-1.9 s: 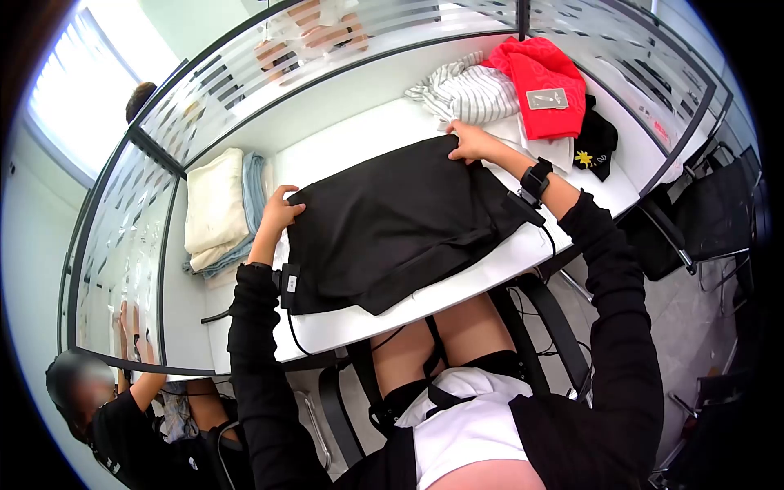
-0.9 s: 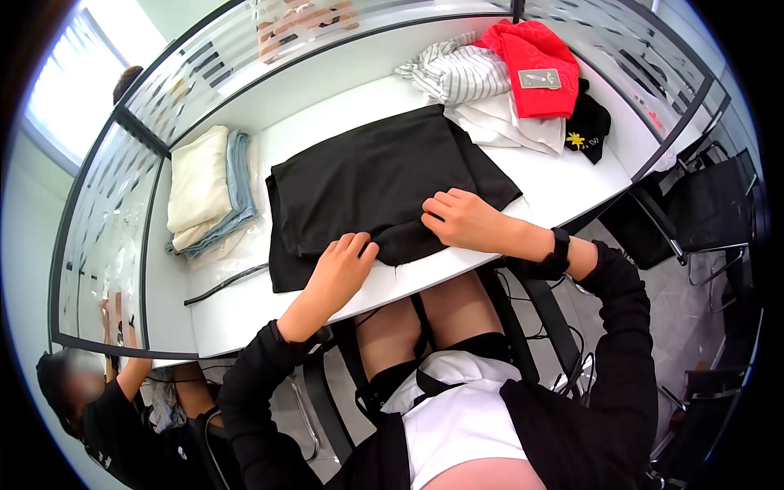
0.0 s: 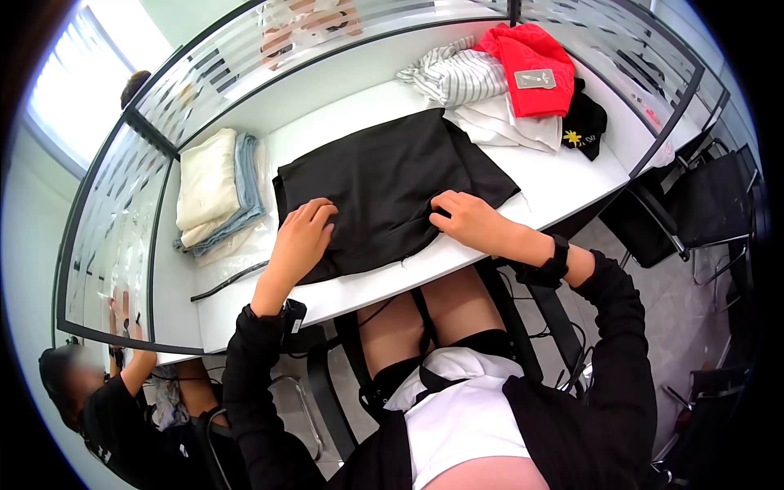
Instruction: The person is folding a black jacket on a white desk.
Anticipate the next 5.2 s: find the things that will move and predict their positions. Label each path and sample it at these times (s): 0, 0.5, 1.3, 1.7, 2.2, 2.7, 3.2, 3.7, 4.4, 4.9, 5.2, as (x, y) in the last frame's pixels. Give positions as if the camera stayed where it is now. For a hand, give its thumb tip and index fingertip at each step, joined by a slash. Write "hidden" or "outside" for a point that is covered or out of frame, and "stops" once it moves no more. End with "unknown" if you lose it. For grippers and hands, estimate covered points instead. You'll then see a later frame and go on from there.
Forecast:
black garment: (381, 194) (381, 194) (387, 191) (382, 198) (391, 211) (385, 220) (382, 227) (395, 234) (386, 204) stops
left hand: (331, 230)/(333, 212) (324, 246)/(317, 206) (319, 198)/(299, 167) (318, 209)/(295, 177) (337, 260)/(295, 245) (315, 308)/(302, 261) (299, 336)/(313, 302) (297, 303)/(306, 285) (314, 186)/(313, 192) (315, 198)/(309, 197) (316, 205)/(298, 189)
right hand: (447, 225)/(442, 219) (460, 240)/(468, 225) (462, 175)/(459, 140) (481, 222)/(466, 204) (416, 325)/(376, 291) (386, 306)/(358, 309) (407, 306)/(398, 304) (480, 237)/(467, 224) (413, 159)/(405, 145) (404, 142)/(414, 143) (421, 160)/(423, 131)

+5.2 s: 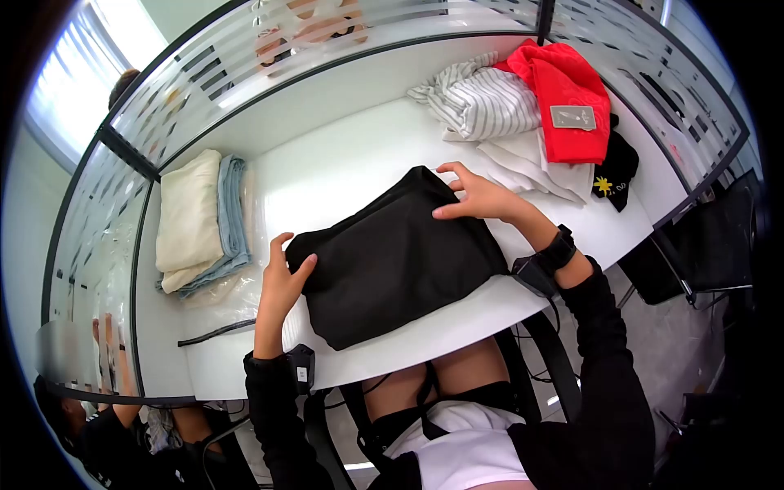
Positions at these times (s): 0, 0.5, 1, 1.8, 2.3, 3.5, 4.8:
black garment: (392, 261) (403, 268) (395, 268) (398, 257) (401, 287) (396, 247) (399, 248)
left hand: (311, 259)/(291, 236) (308, 312)/(303, 291) (371, 320)/(356, 282) (314, 278)/(299, 245) (390, 384)/(386, 337) (317, 223)/(313, 210) (313, 222)/(310, 207)
right hand: (439, 213)/(441, 171) (499, 220)/(494, 192) (447, 308)/(425, 256) (435, 212)/(433, 174) (496, 345)/(460, 286) (453, 177)/(450, 161) (468, 183)/(453, 166)

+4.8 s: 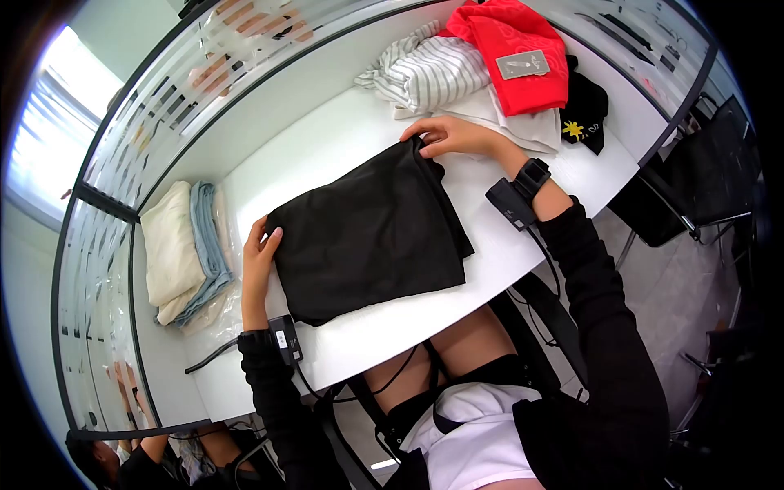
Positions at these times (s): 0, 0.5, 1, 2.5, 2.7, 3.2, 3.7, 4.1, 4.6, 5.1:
right hand: (422, 156)/(404, 143) (434, 172)/(401, 144) (419, 147)/(402, 139) (418, 130)/(409, 126) (425, 127)/(410, 119) (403, 179)/(391, 171) (407, 175)/(396, 170) (404, 174)/(391, 163) (399, 184)/(384, 155) (413, 155)/(423, 143)

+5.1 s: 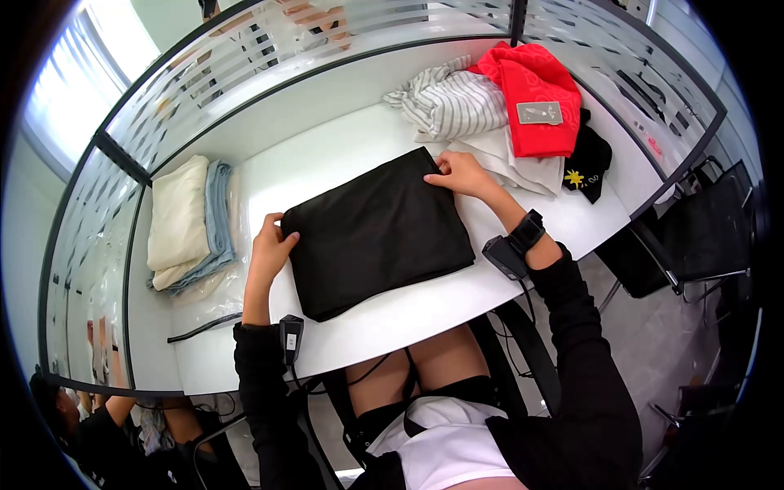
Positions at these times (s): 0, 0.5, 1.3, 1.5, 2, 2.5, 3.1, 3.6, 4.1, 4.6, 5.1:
black garment: (377, 235) (374, 234) (377, 236) (376, 237) (393, 261) (394, 273) (347, 221) (364, 232) (365, 227) (375, 254) (373, 255)
left hand: (296, 234)/(281, 218) (285, 224)/(278, 208) (317, 225)/(309, 200) (310, 225)/(302, 208) (321, 227)/(326, 228) (360, 251)/(346, 212) (302, 219)/(298, 212) (322, 227)/(330, 222) (330, 234)/(329, 219) (309, 253)/(327, 250) (310, 268)/(330, 267)
right hand: (426, 177)/(437, 168) (425, 169)/(434, 159) (407, 202)/(403, 166) (414, 196)/(413, 158) (420, 192)/(423, 172) (407, 212)/(390, 191) (418, 165)/(418, 171) (390, 191)/(391, 203) (391, 208)/(377, 185) (409, 219)/(405, 212) (416, 222)/(400, 233)

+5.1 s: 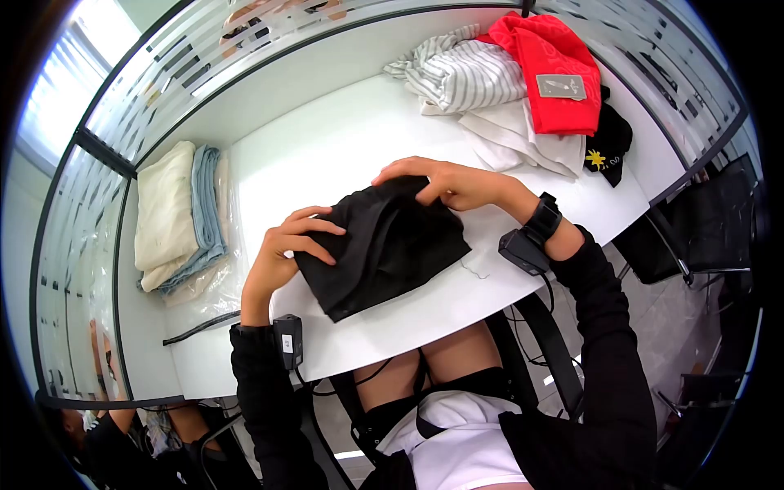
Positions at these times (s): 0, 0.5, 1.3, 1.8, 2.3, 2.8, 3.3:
black garment: (381, 245) (370, 253) (375, 258) (372, 253) (363, 257) (369, 261) (373, 256)
left hand: (309, 262)/(332, 260) (292, 229)/(306, 228) (325, 277)/(326, 280) (342, 278)/(345, 258) (328, 247)/(334, 239) (343, 256)/(358, 254) (297, 264)/(314, 228)
right hand: (429, 205)/(412, 219) (416, 195)/(400, 196) (422, 233)/(443, 242) (408, 323)/(381, 319) (411, 301)/(408, 290) (392, 240)/(369, 225) (433, 204)/(393, 188)

